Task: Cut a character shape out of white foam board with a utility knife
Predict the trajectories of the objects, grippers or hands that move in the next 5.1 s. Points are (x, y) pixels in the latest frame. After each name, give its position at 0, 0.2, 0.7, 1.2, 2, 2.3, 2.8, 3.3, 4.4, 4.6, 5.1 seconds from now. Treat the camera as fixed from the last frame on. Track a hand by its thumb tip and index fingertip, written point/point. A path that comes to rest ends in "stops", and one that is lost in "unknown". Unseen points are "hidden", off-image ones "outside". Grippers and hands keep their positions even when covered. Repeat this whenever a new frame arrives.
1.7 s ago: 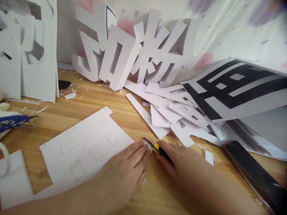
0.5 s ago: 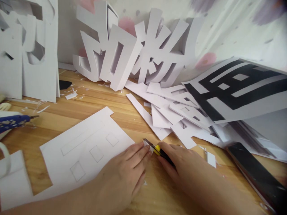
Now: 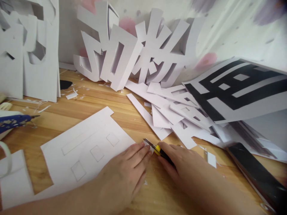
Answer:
yellow and black utility knife: (165, 155) (164, 154) (162, 154) (163, 155) (168, 161) (173, 165) (176, 170) (173, 160) (162, 153) (163, 156) (168, 162)
left hand: (149, 172)/(153, 154) (148, 170)/(153, 153) (147, 168)/(153, 152) (147, 169)/(153, 151) (144, 168)/(153, 153) (146, 168)/(153, 153) (147, 167)/(152, 152) (145, 172)/(150, 154) (144, 169)/(150, 152) stops
right hand: (162, 155)/(158, 156) (166, 159)/(158, 155) (181, 158)/(158, 141) (182, 162)/(158, 140) (175, 165)/(161, 144) (178, 169)/(166, 149) (181, 173)/(167, 153) (170, 163)/(164, 146) (180, 165)/(156, 139) (174, 164)/(156, 141) (170, 164)/(162, 148)

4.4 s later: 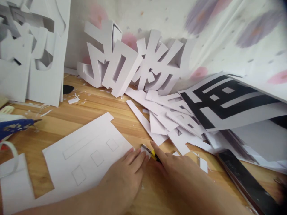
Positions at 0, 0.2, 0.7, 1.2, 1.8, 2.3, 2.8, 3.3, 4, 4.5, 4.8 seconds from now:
white foam board with pencilled character outline: (94, 167) (94, 168) (94, 169) (94, 170) (91, 169) (82, 177) (84, 177) (85, 175) (102, 153) (110, 145) hidden
yellow and black utility knife: (158, 159) (159, 162) (164, 167) (170, 175) (177, 163) (204, 171) (204, 171) (204, 171) (204, 171) (233, 185) hidden
thin white foam offcut strip: hidden hidden hidden hidden hidden hidden hidden hidden (197, 193) outside hidden
left hand: (142, 174)/(148, 158) (141, 173)/(148, 159) (141, 174)/(147, 160) (141, 176)/(147, 159) (134, 174)/(147, 152) (143, 188)/(165, 160) (144, 185)/(169, 161) (146, 193)/(170, 163) (131, 189)/(163, 158) (162, 200)/(167, 160) unknown
right hand: (174, 170)/(153, 145) (170, 169)/(153, 147) (166, 169)/(158, 154) (170, 178)/(164, 164) (178, 165)/(173, 148) (163, 158)/(167, 173) (167, 159)/(170, 173) (164, 157)/(175, 181) (179, 162)/(190, 160) (184, 172)/(178, 160) (193, 213)/(189, 202)

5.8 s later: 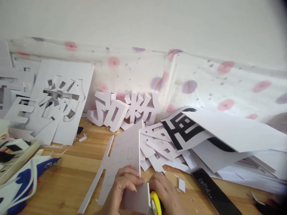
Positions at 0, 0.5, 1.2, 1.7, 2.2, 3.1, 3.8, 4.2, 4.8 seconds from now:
white foam board with pencilled character outline: (120, 165) (121, 166) (122, 167) (120, 168) (117, 171) (125, 177) (111, 204) outside (116, 213)
yellow and black utility knife: (156, 204) (157, 203) (157, 194) (163, 185) (158, 183) (155, 185) (151, 191) (151, 189) (126, 177)
left hand: outside/(135, 192) outside/(137, 195) outside/(139, 198) (149, 211)/(143, 191) (138, 201)/(146, 195) (152, 208)/(155, 212) (108, 172)/(111, 157) (105, 190)/(110, 168) (115, 186)/(119, 162)
right hand: (147, 198)/(149, 198) (149, 196)/(149, 195) (153, 188)/(152, 189) (155, 179)/(153, 184) (151, 169)/(150, 171) (148, 173)/(154, 177) (150, 191)/(152, 193) (150, 188)/(156, 193) (132, 182)/(135, 184)

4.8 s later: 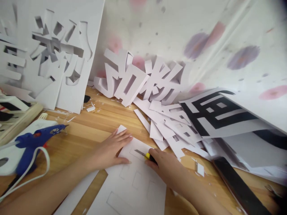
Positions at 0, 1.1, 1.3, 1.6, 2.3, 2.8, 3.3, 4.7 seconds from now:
yellow and black utility knife: (152, 159) (148, 154) (147, 152) (146, 152) (148, 154) (150, 155) (151, 156) (160, 162)
right hand: (148, 159)/(152, 162) (145, 153)/(148, 155) (145, 153)/(149, 155) (146, 152)/(150, 154) (149, 154)/(151, 155) (153, 156)/(153, 156) (154, 156)/(154, 157) (163, 163)/(162, 163)

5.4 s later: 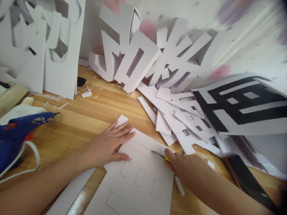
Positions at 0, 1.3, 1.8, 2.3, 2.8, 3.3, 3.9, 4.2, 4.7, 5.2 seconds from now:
yellow and black utility knife: (169, 160) (181, 167) (182, 168) (168, 159) (154, 150) (152, 149) (149, 147) (149, 147) (150, 149) (161, 155)
right hand: (172, 160)/(171, 161) (187, 168)/(181, 166) (189, 168)/(182, 167) unknown

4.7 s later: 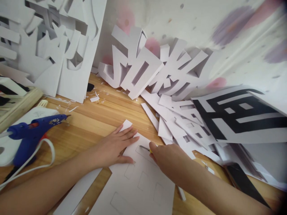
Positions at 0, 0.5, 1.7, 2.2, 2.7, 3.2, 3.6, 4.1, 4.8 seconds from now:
yellow and black utility knife: (153, 153) (164, 160) (193, 173) (156, 153) (155, 152) (153, 152) (161, 157) (180, 171) (194, 171)
right hand: (156, 153)/(157, 155) (168, 160)/(167, 161) (187, 169)/(192, 175) (153, 151)/(157, 155) (153, 152)/(157, 155) (153, 152)/(155, 154) (163, 157)/(163, 159) (183, 171)/(182, 170) (187, 170)/(190, 176)

